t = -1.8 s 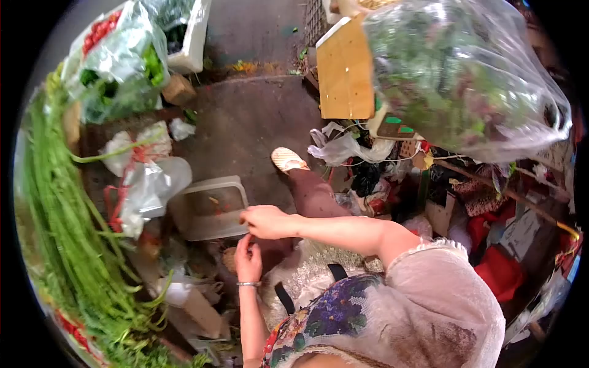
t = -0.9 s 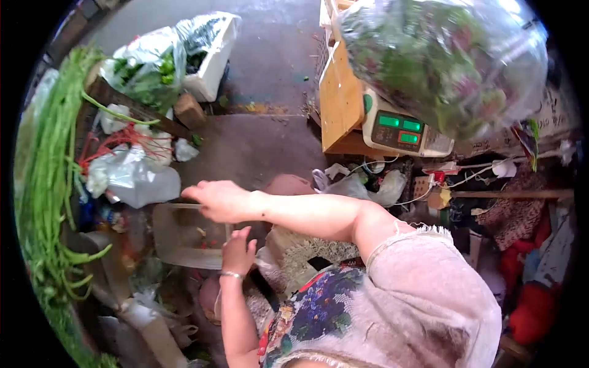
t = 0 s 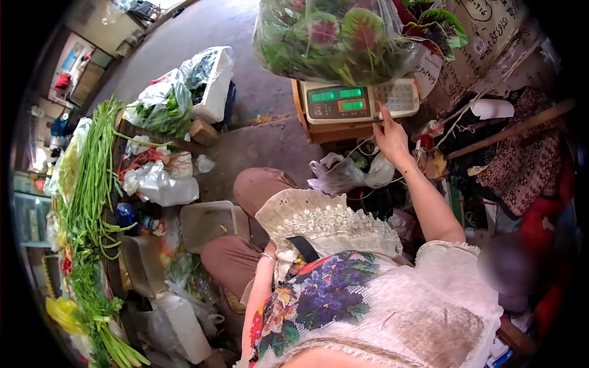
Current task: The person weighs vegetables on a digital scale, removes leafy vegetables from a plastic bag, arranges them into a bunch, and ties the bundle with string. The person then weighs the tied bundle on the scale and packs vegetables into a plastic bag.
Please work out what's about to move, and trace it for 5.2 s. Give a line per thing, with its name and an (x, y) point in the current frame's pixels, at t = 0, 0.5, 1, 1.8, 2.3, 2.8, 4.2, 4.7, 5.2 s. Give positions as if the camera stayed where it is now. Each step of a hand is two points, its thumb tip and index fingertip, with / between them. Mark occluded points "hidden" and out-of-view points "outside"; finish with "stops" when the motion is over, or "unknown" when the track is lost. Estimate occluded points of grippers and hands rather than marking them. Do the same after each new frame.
clear plastic bag of leafy greens: (336, 39) (336, 39) (336, 39) (336, 39) (336, 39) (336, 39) hidden (210, 139) (233, 158)
left hand: (285, 249)/(283, 248) (283, 258)/(281, 257) (283, 261)/(281, 260) (286, 265)/(284, 264) (288, 261)/(286, 260) (293, 241)/(291, 240) unknown
right hand: (377, 124)/(383, 100) (385, 125)/(391, 102) (388, 121)/(389, 100) (355, 150)/(349, 143) (340, 149)/(336, 138) unknown

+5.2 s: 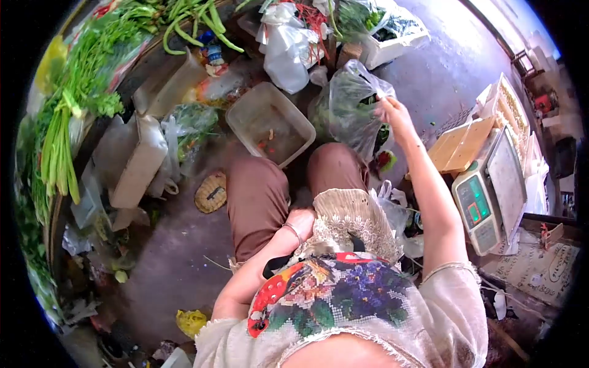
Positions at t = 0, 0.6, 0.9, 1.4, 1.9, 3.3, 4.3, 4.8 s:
clear plastic bag of leafy greens: (354, 110) (366, 105) (371, 105) (365, 108) (368, 110) (372, 112) (368, 113) (367, 107)
bunch of green and purple amaranth: hidden hidden hidden (369, 106) (357, 136) (369, 131) (367, 122) (363, 120)
left hand: (307, 225)/(307, 222) (341, 120)/(344, 106) (346, 119)/(341, 99) (331, 107)/(332, 98) (327, 95)/(330, 89) stops
right hand: (382, 98)/(378, 98) (392, 128)/(394, 119) (353, 130)/(351, 121) (375, 121)/(369, 105) (390, 147)/(392, 141) (393, 134)/(388, 120) (387, 112)/(390, 99) (361, 122)/(358, 113)

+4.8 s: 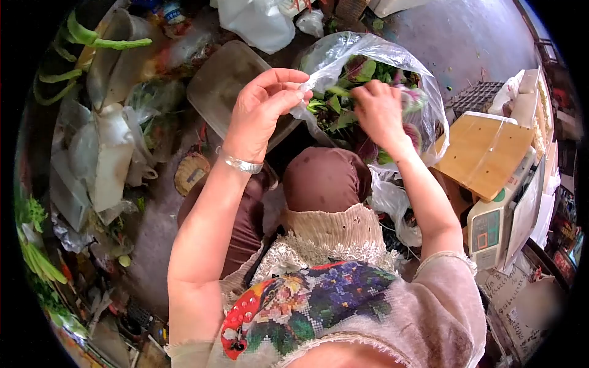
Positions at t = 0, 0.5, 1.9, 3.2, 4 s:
clear plastic bag of leafy greens: (370, 99) (371, 100) (301, 165) (450, 186) (450, 186)
bunch of green and purple amaranth: (364, 103) (368, 102) (405, 108) (345, 125) (337, 139)
left hand: (300, 90)/(307, 78) (294, 95)/(301, 82) (307, 115)/(300, 61) (351, 130)/(344, 69) (325, 97)/(324, 63)
right hand: (360, 105)/(356, 92) (342, 134)/(333, 92) (442, 120)/(441, 106) (343, 115)/(348, 92) (385, 88)/(388, 53)

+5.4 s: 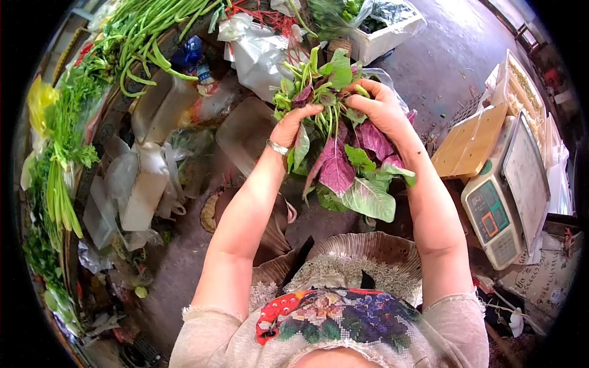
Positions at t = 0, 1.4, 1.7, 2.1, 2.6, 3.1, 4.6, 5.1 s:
bunch of green and purple amaranth: (339, 138) (337, 144) (335, 145) (336, 147) (320, 121) (320, 122) (318, 141) (323, 143)
bunch of green and purple amaranth: hidden hidden hidden hidden (359, 115) (409, 98) (364, 142) (365, 122)
left hand: (317, 105)/(327, 103) (323, 103)/(334, 101) (310, 96)/(326, 95) (322, 105)/(328, 97) (297, 94)/(291, 89) (290, 92)/(284, 86) (331, 107)/(332, 89) (325, 102)/(328, 103)
right hand: (348, 100)/(343, 93) (341, 96)/(338, 91) (343, 93)/(340, 85) (334, 105)/(330, 96) (377, 89)/(373, 83) (460, 66)/(450, 71) (347, 77)/(335, 83) (376, 61)/(367, 62)

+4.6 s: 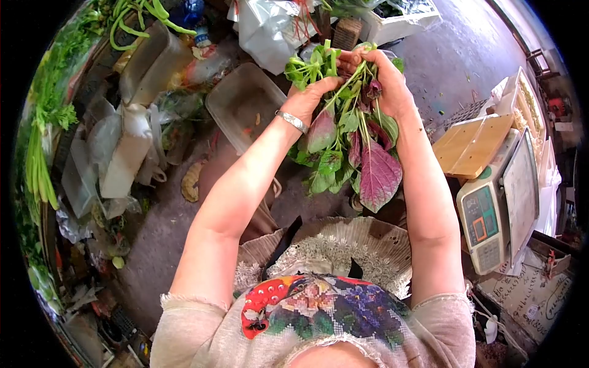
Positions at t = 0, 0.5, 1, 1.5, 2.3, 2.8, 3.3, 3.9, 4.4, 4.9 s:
bunch of green and purple amaranth: (322, 115) (326, 118) (332, 129) (328, 115) (311, 105) (311, 90) (315, 87) (314, 89) (315, 91) (314, 97)
bunch of green and purple amaranth: (373, 124) (374, 103) (387, 85) (441, 105) (375, 130) (413, 97) (430, 78) (433, 85) (423, 91) (410, 99)
left hand: (343, 81)/(346, 62) (334, 75)/(337, 77) (331, 80)/(326, 78) (317, 69)/(308, 71) (311, 62)/(306, 64) (295, 48)/(281, 49) (297, 52)/(273, 56) (302, 52)/(282, 50) (303, 54)/(281, 48) (311, 56)/(290, 44)
right hand: (367, 52)/(352, 56) (398, 44)/(387, 43) (443, 45)/(435, 41) (450, 45)/(450, 44) (358, 71)/(363, 69) (466, 67)/(457, 60) (475, 83)/(471, 73) (474, 85)/(465, 73) (487, 83)/(479, 84) (487, 67)/(473, 65)

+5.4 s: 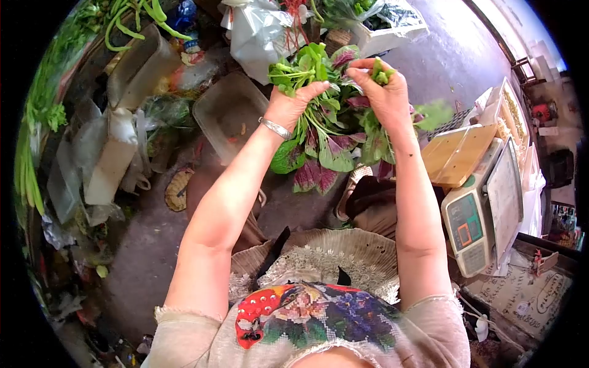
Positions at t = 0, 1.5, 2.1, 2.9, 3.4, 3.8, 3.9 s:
bunch of green and purple amaranth: (315, 120) (314, 122) (319, 126) (298, 104) (297, 105) (298, 103) (300, 101)
bunch of green and purple amaranth: (382, 120) (372, 126) (374, 125) (375, 110) (374, 126) (363, 125) (366, 121)
left hand: (327, 84)/(317, 66) (339, 97)/(334, 83) (343, 108)/(338, 89) (304, 70)/(283, 50) (310, 71)/(300, 57) (300, 64)/(290, 55) (301, 66)/(292, 58)
right hand: (354, 71)/(354, 69) (355, 78)/(352, 73) (357, 74)/(360, 64) (409, 61)/(403, 65) (322, 94)/(326, 80) (342, 84)/(344, 74) (352, 79)/(355, 72)

